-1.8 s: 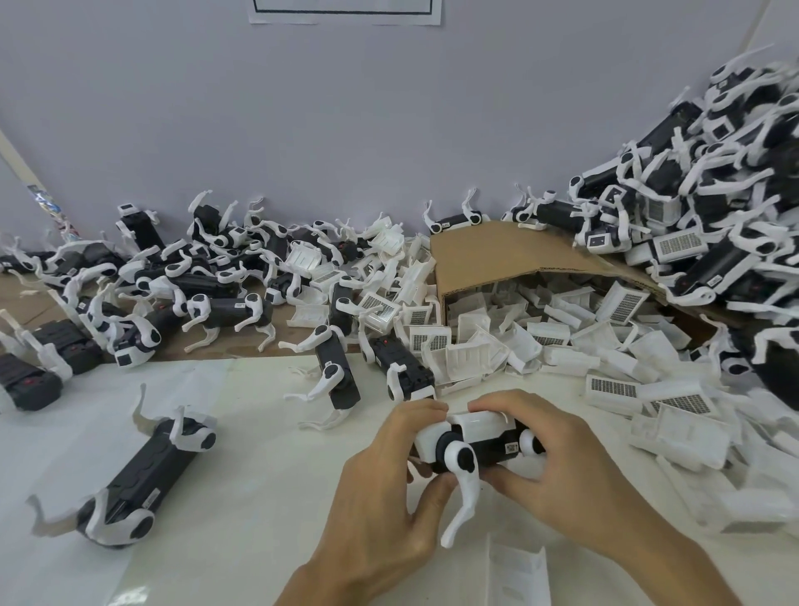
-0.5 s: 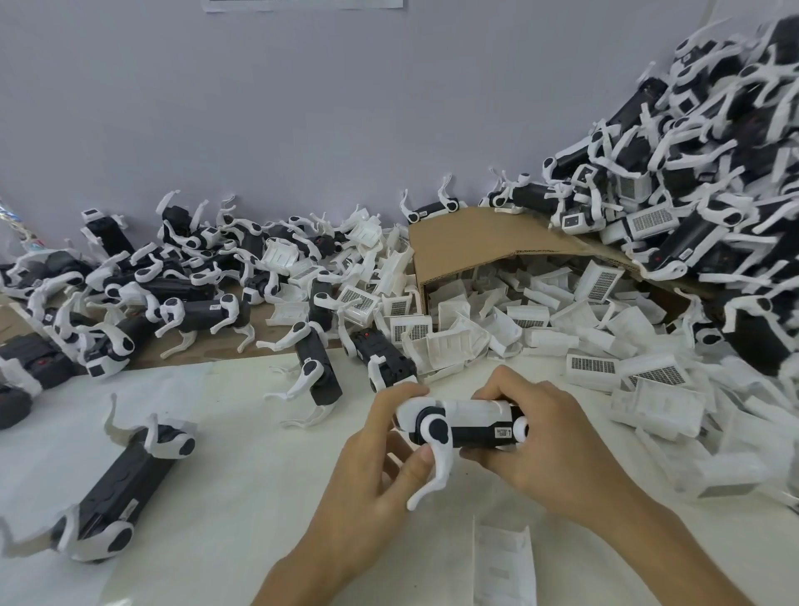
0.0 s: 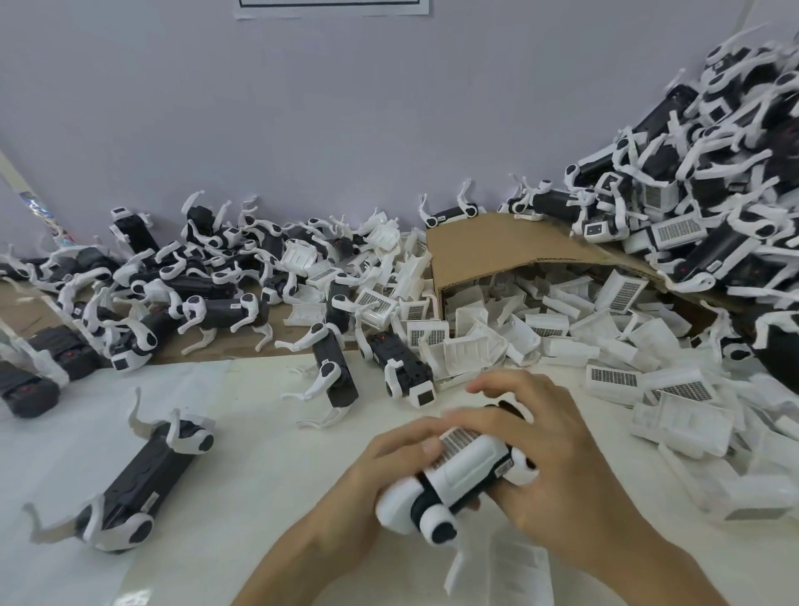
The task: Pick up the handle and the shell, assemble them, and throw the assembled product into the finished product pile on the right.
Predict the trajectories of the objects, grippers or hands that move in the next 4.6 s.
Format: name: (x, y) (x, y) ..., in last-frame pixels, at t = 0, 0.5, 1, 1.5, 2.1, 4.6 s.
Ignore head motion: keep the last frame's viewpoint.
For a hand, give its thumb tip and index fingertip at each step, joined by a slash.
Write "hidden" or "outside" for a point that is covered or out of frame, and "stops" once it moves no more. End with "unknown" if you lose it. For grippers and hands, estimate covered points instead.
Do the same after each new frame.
black and white robot dog body: (456, 481) (454, 423) (472, 427) (457, 428) (465, 452) hidden
white shell with grid: (462, 457) (460, 435) (477, 453) (457, 453) (448, 477) hidden
left hand: (438, 433)/(465, 434) (476, 462)/(456, 391) (505, 488)/(479, 409) (468, 468)/(454, 400) (454, 481)/(443, 450) (379, 399)/(334, 365)
right hand: (464, 470)/(450, 402) (478, 429)/(450, 402) (465, 445)/(461, 400) (458, 457)/(463, 370) (440, 495)/(468, 419) (507, 416)/(497, 396)

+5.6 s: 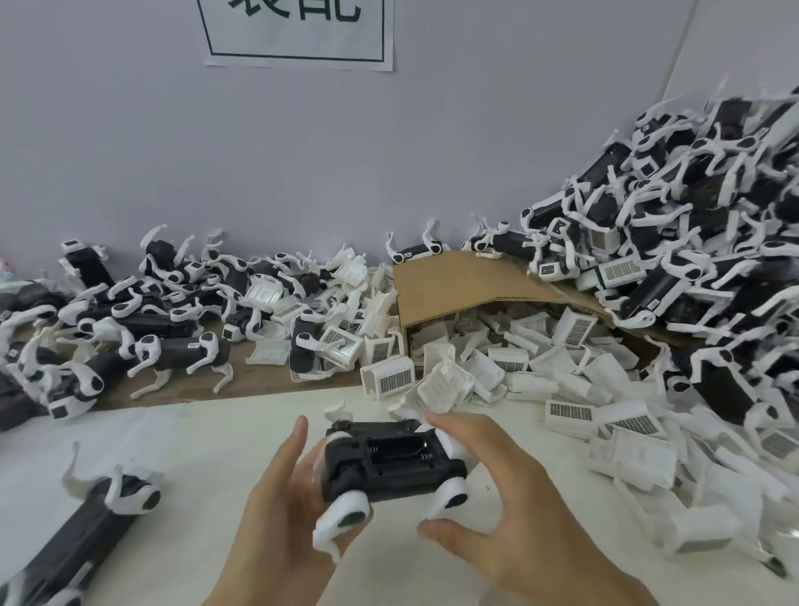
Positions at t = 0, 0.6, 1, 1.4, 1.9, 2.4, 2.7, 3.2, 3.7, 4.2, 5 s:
black and white robot dog body: (390, 465) (455, 496) (423, 489) (350, 444) (340, 444) (358, 450) (372, 460) (391, 471) (420, 495) (409, 487) (382, 491)
white shell with grid: outside outside outside outside (463, 488) (452, 431) (444, 436) (449, 446) (437, 462) (432, 464) (400, 476)
left hand: (315, 418)/(365, 447) (437, 494)/(470, 506) (438, 523)/(451, 474) (351, 443)/(381, 429) (348, 453)/(368, 424) (384, 465)/(399, 429) (391, 482)/(406, 436) (405, 477)/(425, 445) (428, 484)/(451, 457) (416, 482)/(438, 453) (432, 492)/(430, 460)
right hand: (415, 525)/(424, 416) (453, 479)/(465, 386) (439, 482)/(431, 462) outside/(446, 596) (470, 461)/(471, 464) (461, 473)/(460, 412) (473, 489)/(444, 424) (457, 458)/(446, 402) (448, 473)/(444, 459) (435, 508)/(433, 450) (425, 500)/(406, 461)

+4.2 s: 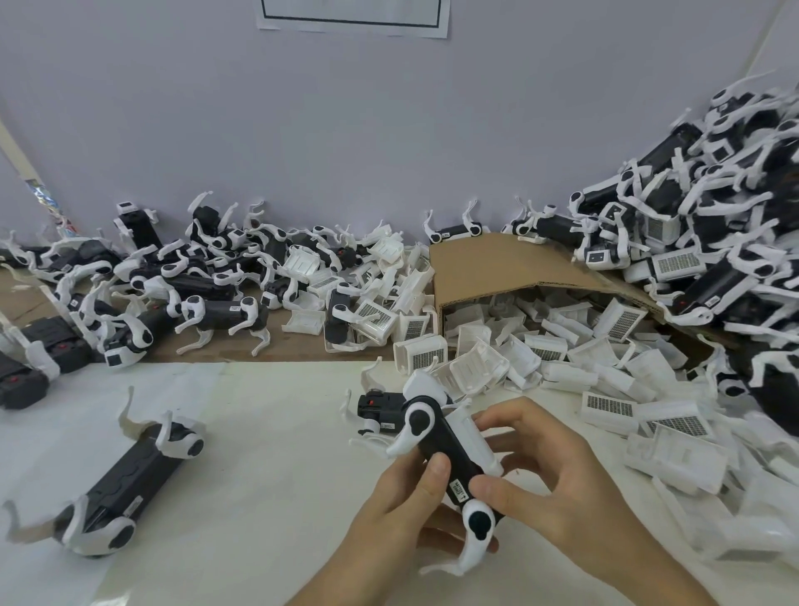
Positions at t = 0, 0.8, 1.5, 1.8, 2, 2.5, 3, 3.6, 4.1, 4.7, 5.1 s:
black and white robot dog body: (447, 460) (421, 460) (412, 467) (431, 448) (438, 450) (446, 451) (434, 442) (428, 427) (498, 395) hidden hidden
white shell with grid: (472, 440) (438, 447) (432, 482) (442, 465) (440, 481) (448, 470) (447, 453) (437, 430) (507, 375) hidden hidden
black and white robot dog body: (387, 410) (387, 410) (387, 410) (387, 410) (387, 410) (387, 410) (387, 410) (387, 410) (387, 410) (418, 409) (435, 409)
left hand: (452, 456)/(472, 432) (469, 468)/(464, 437) unknown
right hand: (470, 483)/(470, 428) (461, 475)/(444, 435) (443, 499)/(419, 453) (443, 504)/(430, 444) (440, 523)/(433, 463) (444, 509)/(460, 469) (456, 481)/(461, 419) (462, 473)/(449, 412) (522, 396)/(508, 393) unknown

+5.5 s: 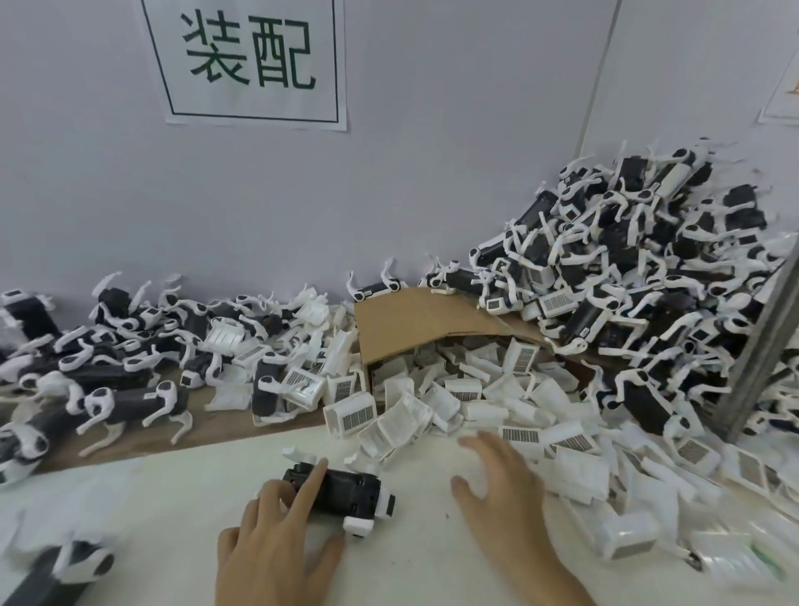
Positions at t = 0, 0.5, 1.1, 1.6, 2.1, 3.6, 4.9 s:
black and white robot dog body: (341, 492) (336, 519) (312, 489) (318, 538) (352, 545) (304, 515) (313, 537)
white shell with grid: (521, 441) (495, 458) (455, 467) (433, 462) (321, 469) (405, 474) (382, 477)
left hand: (358, 539)/(335, 447) (318, 543)/(327, 470) (346, 491)/(344, 484) (367, 509)/(396, 526) (337, 510)/(373, 492) (325, 495)/(357, 491) (350, 500)/(377, 502)
right hand: (452, 469)/(455, 429) (484, 466)/(481, 422) (465, 438)/(432, 443) (443, 464)/(427, 432) (418, 485)/(414, 474) (415, 454)/(396, 445) (370, 481)/(383, 471)

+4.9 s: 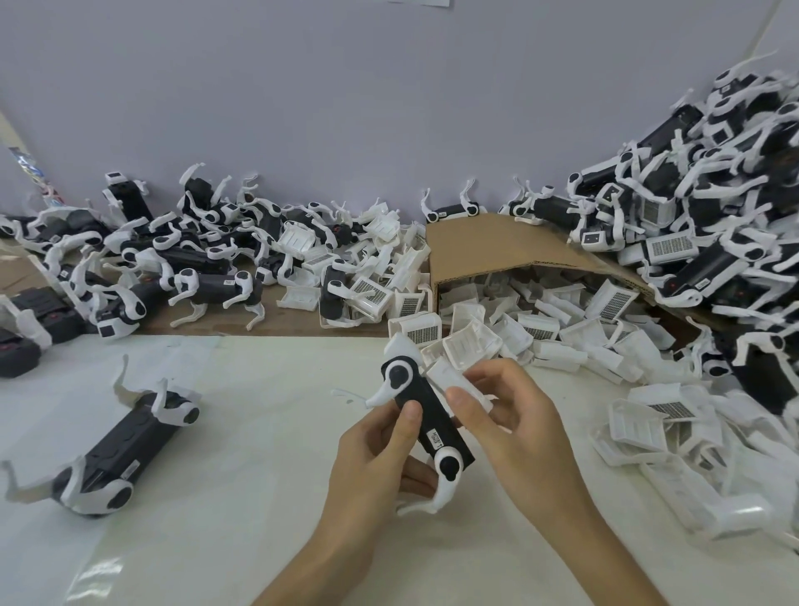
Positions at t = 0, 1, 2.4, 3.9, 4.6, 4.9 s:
black and white robot dog body: (424, 410) (403, 404) (387, 423) (421, 425) (419, 422) (418, 439)
white shell with grid: (458, 387) (422, 396) (398, 421) (413, 454) (412, 446) (420, 466)
left hand: (422, 404)/(445, 413) (407, 398)/(432, 396) (414, 456)/(442, 416) (435, 449)/(441, 422) (450, 454)/(427, 429) (448, 442)/(441, 442)
right hand: (442, 391)/(454, 385) (436, 409)/(421, 405) (398, 453)/(413, 383) (462, 395)/(439, 391) (470, 387)/(468, 395) (460, 424)/(442, 374)

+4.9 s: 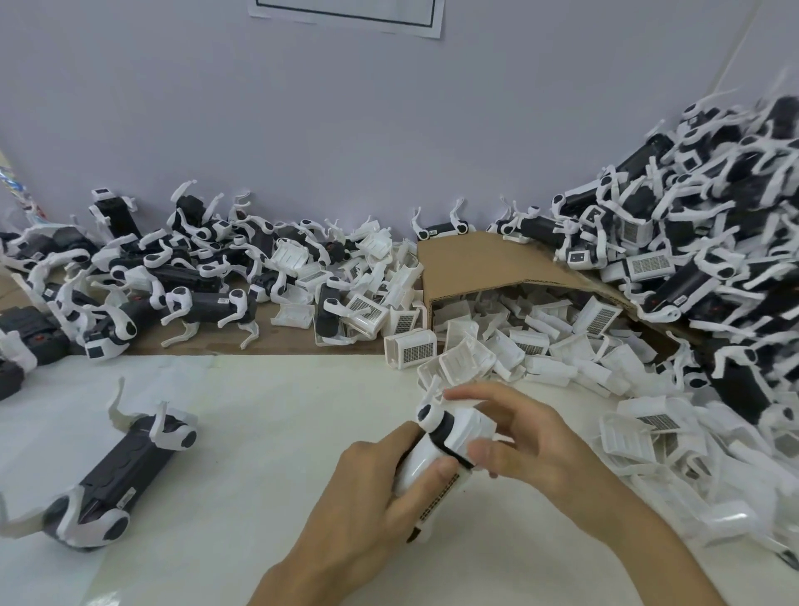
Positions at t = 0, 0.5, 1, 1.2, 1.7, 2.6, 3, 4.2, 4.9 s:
black and white robot dog body: (439, 460) (479, 462) outside outside hidden hidden hidden hidden hidden
white shell with grid: (431, 485) (497, 449) hidden hidden hidden hidden hidden hidden hidden
black and white robot dog body: (120, 477) (120, 477) (120, 477) (120, 477) (120, 477) (149, 454) (258, 435) hidden hidden
white shell with grid: hidden hidden hidden hidden outside (434, 469) (438, 479) hidden hidden
left hand: (455, 460)/(446, 460) (344, 408)/(378, 425) (351, 402)/(382, 415) (329, 405)/(351, 408) (205, 384)/(276, 388) (256, 420)/(248, 404) (311, 400)/(295, 424) unknown
right hand: (466, 442)/(446, 393) (520, 402)/(483, 402) (598, 208)/(584, 201) (442, 451)/(429, 444) (349, 569)/(339, 586) (412, 505)/(423, 424) (410, 521)/(425, 431) unknown

